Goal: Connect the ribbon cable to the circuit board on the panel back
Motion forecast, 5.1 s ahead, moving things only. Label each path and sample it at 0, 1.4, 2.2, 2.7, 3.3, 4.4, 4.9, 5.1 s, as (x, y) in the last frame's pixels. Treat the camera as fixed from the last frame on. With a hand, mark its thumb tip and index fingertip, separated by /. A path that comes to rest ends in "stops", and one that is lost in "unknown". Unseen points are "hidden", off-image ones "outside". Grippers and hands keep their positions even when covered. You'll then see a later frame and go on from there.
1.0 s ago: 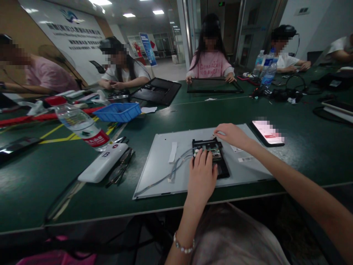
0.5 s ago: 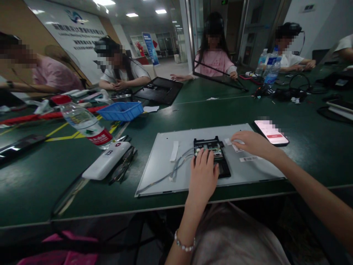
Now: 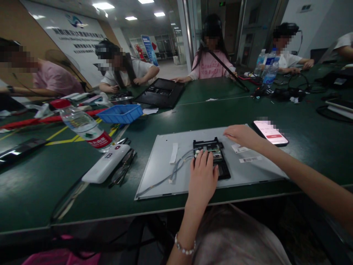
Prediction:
small white tape piece: (226, 137) (212, 139) stops
small white tape piece: (236, 148) (236, 147) (235, 150) (232, 153) (226, 154) stops
right hand: (225, 136)/(224, 137) (242, 147)/(238, 145) (238, 148)/(235, 148) (235, 152)/(231, 151) (228, 154)/(225, 154) (227, 154)/(224, 154) (228, 150)/(225, 151) (229, 149)/(225, 151)

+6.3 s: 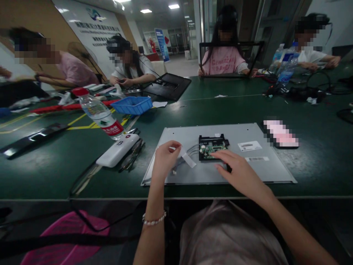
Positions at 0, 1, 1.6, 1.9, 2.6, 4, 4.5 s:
long white tape strip: (187, 158) (186, 159) (185, 157) (184, 156) (183, 154) (179, 144) (179, 144)
left hand: (180, 147)/(182, 147) (186, 161)/(186, 153) (186, 161)/(185, 151) (185, 160)/(185, 152) (191, 166)/(193, 164) (178, 150)/(179, 148) (216, 162)/(216, 149)
right hand: (217, 165)/(208, 155) (191, 182)/(187, 171) (193, 178)/(188, 174) (194, 178)/(188, 174) (244, 164)/(234, 157) (247, 166)/(239, 161) (241, 157)/(235, 153)

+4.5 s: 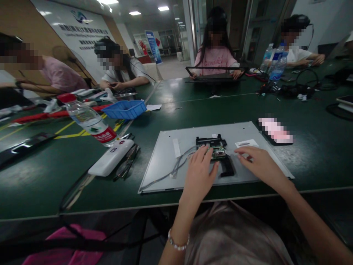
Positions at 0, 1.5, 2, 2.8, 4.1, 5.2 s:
small white tape piece: (215, 136) (215, 135) (229, 133) (230, 133) (201, 136) (201, 136)
right hand: (240, 156)/(234, 153) (215, 136)/(214, 138) (231, 133)/(229, 135) (232, 134)/(228, 134) (223, 134)/(218, 133) (232, 146)/(229, 146)

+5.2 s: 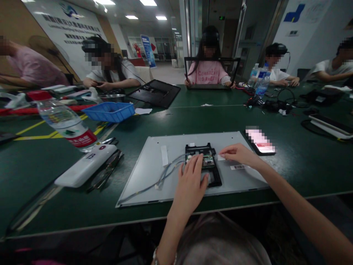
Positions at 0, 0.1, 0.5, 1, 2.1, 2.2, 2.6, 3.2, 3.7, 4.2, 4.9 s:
long white tape strip: (164, 155) (164, 155) (164, 155) (164, 155) (165, 158) (167, 161) (168, 167) (173, 173) (171, 172) (163, 165) (165, 160)
left hand: (204, 174)/(204, 156) (206, 173)/(205, 155) (221, 172)/(220, 163) (219, 172)/(220, 163) (164, 164)/(166, 164) (166, 169)/(168, 169) (175, 172)/(175, 172) (178, 176)/(173, 165) (174, 176)/(173, 168) (161, 164)/(164, 162) (203, 173)/(203, 163)
right hand: (222, 156)/(219, 157) (220, 160)/(216, 160) (219, 161)/(215, 160) (219, 160)/(216, 158) (221, 158)/(217, 158) (221, 157)/(217, 158) (222, 158)/(217, 158) (222, 158)/(217, 157) (222, 158)/(217, 158) (224, 157)/(219, 157) (220, 165)/(216, 162)

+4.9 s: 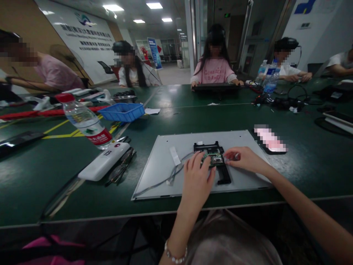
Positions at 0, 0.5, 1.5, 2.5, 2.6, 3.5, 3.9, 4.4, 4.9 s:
small white tape piece: (200, 143) (200, 143) (224, 136) (229, 142) (229, 142) (220, 138) (212, 143) stops
small white tape piece: (226, 159) (238, 144) (235, 152) stops
left hand: (212, 169)/(212, 159) (222, 173)/(219, 159) stops
right hand: (228, 162)/(224, 159) (238, 143)/(236, 142) (225, 137)/(222, 139) (238, 152)/(235, 150) (239, 150)/(236, 150) (221, 138)/(219, 139) (214, 146)/(211, 147) (217, 147)/(213, 144) (240, 154)/(235, 151)

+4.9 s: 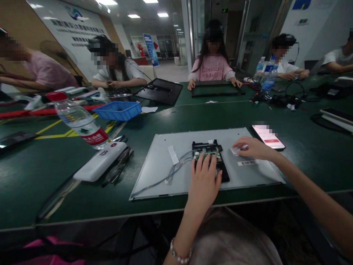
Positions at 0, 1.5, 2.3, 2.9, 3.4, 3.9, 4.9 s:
small white tape piece: (234, 150) (233, 150) (234, 150) (229, 155) (224, 155) (225, 155) (225, 158)
right hand: (239, 152)/(234, 149) (237, 151)/(233, 149) (241, 152)/(236, 150) (233, 154)/(229, 154) (228, 157)/(224, 155) (230, 156)/(227, 156) (233, 156)/(230, 156)

